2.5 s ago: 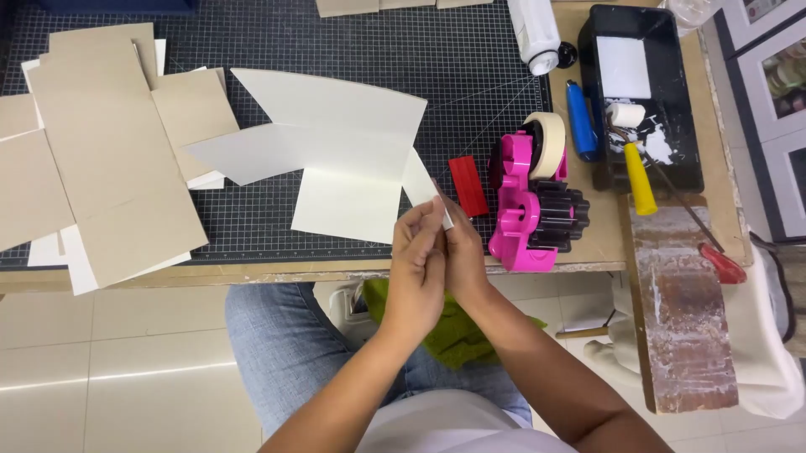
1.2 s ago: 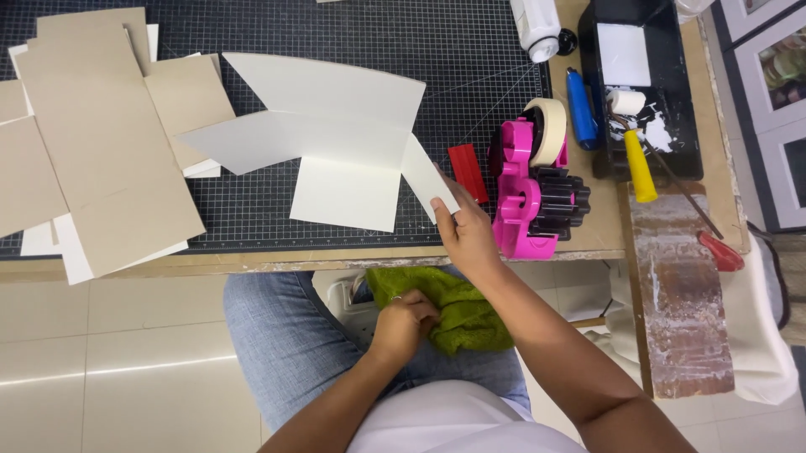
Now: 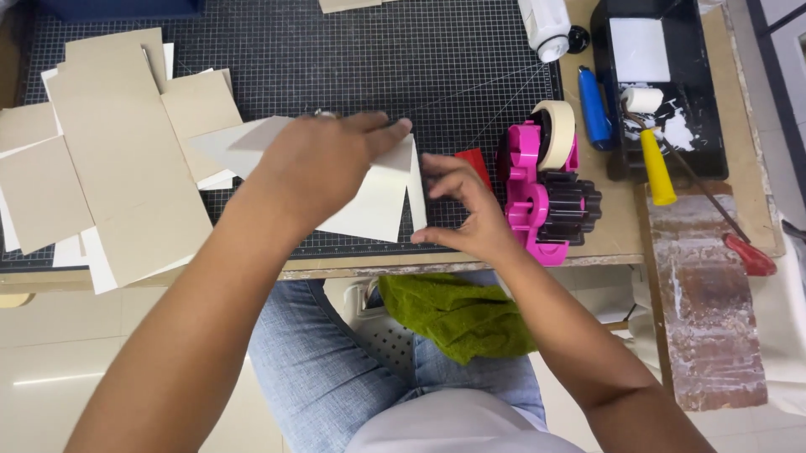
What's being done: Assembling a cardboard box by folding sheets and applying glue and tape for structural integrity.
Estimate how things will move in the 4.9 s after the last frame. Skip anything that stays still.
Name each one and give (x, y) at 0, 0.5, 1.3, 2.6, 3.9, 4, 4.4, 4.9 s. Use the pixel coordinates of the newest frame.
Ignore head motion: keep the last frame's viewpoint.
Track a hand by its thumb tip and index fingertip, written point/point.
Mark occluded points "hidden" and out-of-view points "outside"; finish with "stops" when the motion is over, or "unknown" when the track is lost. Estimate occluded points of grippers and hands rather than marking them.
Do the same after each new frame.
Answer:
folded cardboard box blank: (353, 176) (333, 172) (340, 169) stops
left hand: (354, 158)/(397, 136) (354, 196)/(395, 153) (367, 206)/(399, 155) (372, 213)/(402, 162) (406, 235)/(402, 174) (405, 231)/(402, 173) (408, 227)/(405, 173) (406, 224)/(405, 172)
right hand: (415, 239)/(433, 194) (396, 249)/(422, 130) (391, 240)/(421, 131) stops

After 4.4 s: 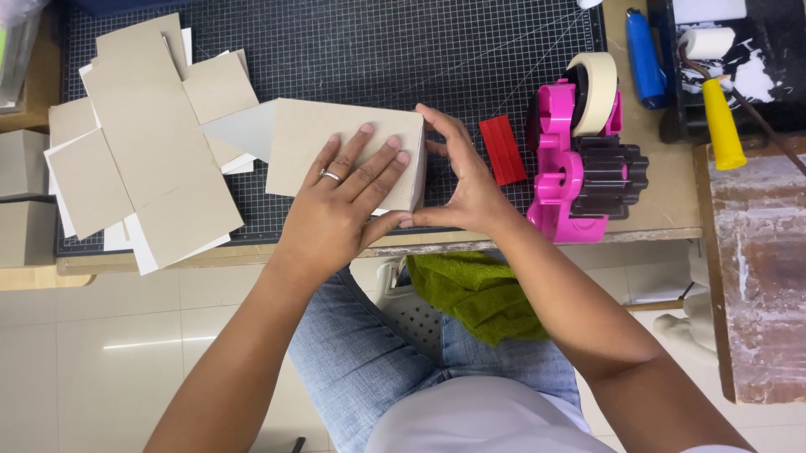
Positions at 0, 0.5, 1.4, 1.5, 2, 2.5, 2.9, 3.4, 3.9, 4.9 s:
right hand: (400, 224)/(422, 110) (400, 224)/(422, 108) (400, 223)/(424, 109) (401, 223)/(424, 109) (400, 221)/(423, 109) (401, 222)/(422, 107) (402, 223)/(427, 107) (406, 220)/(429, 154) stops

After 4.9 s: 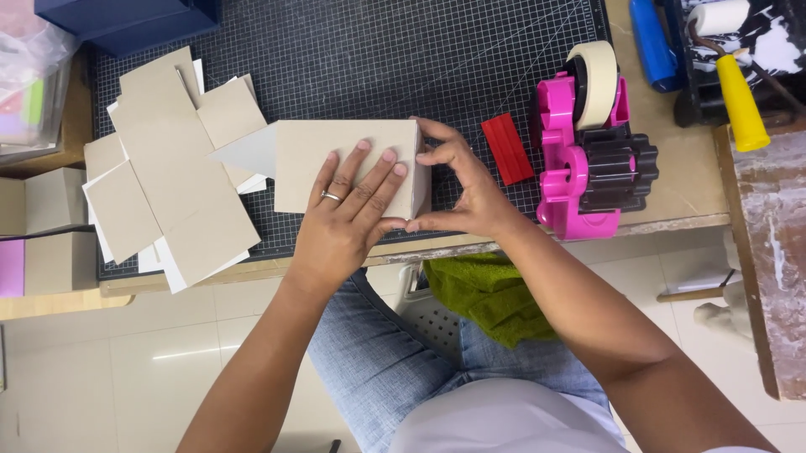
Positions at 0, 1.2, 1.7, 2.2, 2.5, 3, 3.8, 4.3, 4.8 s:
left hand: (410, 222)/(408, 167) (414, 215)/(407, 198) (414, 219)/(411, 197) (404, 211)/(407, 196) (413, 219)/(408, 199) (406, 210)/(408, 196) (401, 192)/(409, 170) (405, 192)/(412, 171) (408, 190)/(414, 169)
right hand: (408, 227)/(421, 166) (408, 225)/(420, 165) (408, 226)/(422, 165) (406, 229)/(422, 164) (405, 227)/(424, 160) (403, 229)/(423, 161) (421, 251)/(424, 166) (688, 143)/(646, 137) (628, 119)/(617, 132)

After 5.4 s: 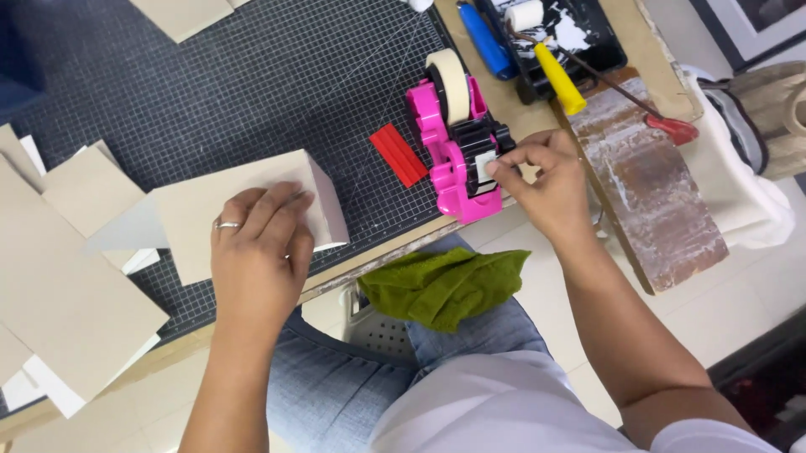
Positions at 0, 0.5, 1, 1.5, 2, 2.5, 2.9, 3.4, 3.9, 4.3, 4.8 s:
folded cardboard box blank: (244, 214) (235, 222) (231, 225) (233, 221) (233, 221) (233, 219) (235, 220) (232, 217) (234, 216) stops
piece of masking tape: (486, 166) (457, 179) (330, 225) (331, 223) (328, 225) (327, 224) (326, 224) (322, 227) stops
left hand: (297, 217)/(310, 199) (295, 218)/(304, 197) (298, 221)/(306, 203) (309, 228)/(305, 202) (311, 227)/(306, 201) (311, 217)/(305, 199) (318, 231)/(304, 199) (314, 236)/(318, 223) (316, 234)/(316, 222) stops
right hand: (493, 167)/(502, 160) (462, 185)/(471, 180) (340, 223)/(340, 225) (345, 221)/(343, 222) (343, 221)/(343, 223) (341, 222)/(340, 222) (337, 219)/(337, 221) (329, 224)/(330, 228) (328, 226)/(331, 228) (326, 225)/(338, 214) (320, 224)/(333, 205)

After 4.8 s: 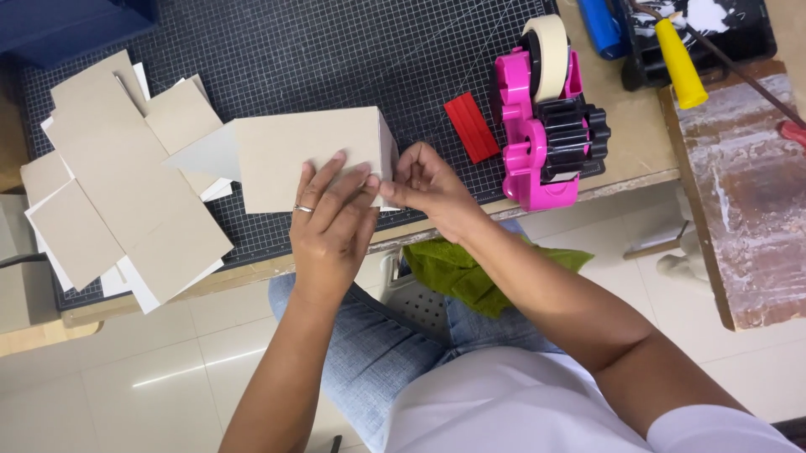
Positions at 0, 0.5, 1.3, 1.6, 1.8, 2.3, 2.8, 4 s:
piece of masking tape: hidden hidden hidden (561, 133) (561, 133) (559, 133) (403, 154) (387, 154)
left hand: (379, 194)/(379, 181) (387, 205)/(381, 177) (353, 154)/(373, 124) (354, 154)/(368, 124) (352, 156)/(367, 124) (352, 154)/(365, 130) (345, 152)/(363, 131) (370, 159)/(366, 130)
right hand: (384, 187)/(400, 170) (421, 148)/(424, 160) (609, 97)/(597, 115) (579, 91)/(559, 108) (609, 76)/(605, 90) (573, 133)/(583, 137) (422, 161)/(415, 157) (403, 155)/(396, 154)

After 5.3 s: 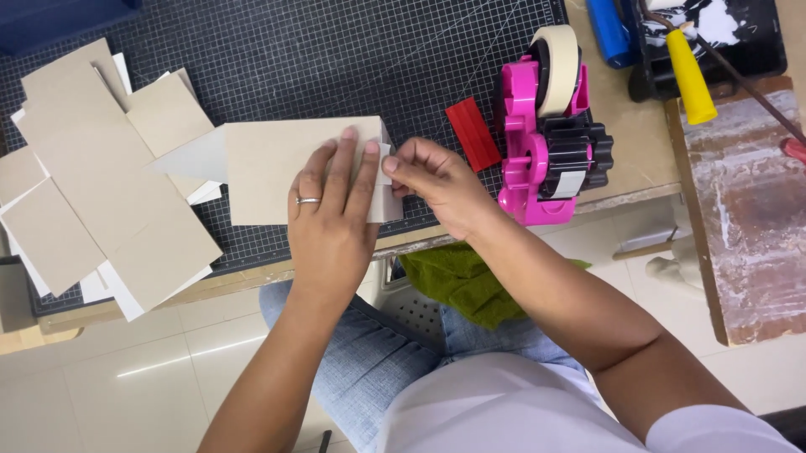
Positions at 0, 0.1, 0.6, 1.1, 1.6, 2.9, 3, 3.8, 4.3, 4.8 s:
piece of masking tape: (569, 184) (569, 184) (569, 184) (569, 184) (569, 184) (569, 184) (569, 184) (572, 108) (387, 137) (380, 134)
left hand: (369, 184)/(377, 144) (371, 185)/(377, 144) (375, 186)/(377, 146) (379, 188)/(380, 145) (373, 195)/(373, 149) (355, 163)/(370, 125) (355, 162)/(370, 126) (360, 157)/(370, 126) (343, 153)/(358, 122) (343, 155)/(356, 122)
right hand: (386, 163)/(389, 170) (386, 165)/(389, 171) (388, 168)/(402, 160) (383, 168)/(399, 149) (403, 139)/(410, 142) (615, 112)/(600, 122) (601, 105)/(595, 116) (585, 112)/(585, 110) (405, 140)/(398, 137) (400, 135)/(391, 132)

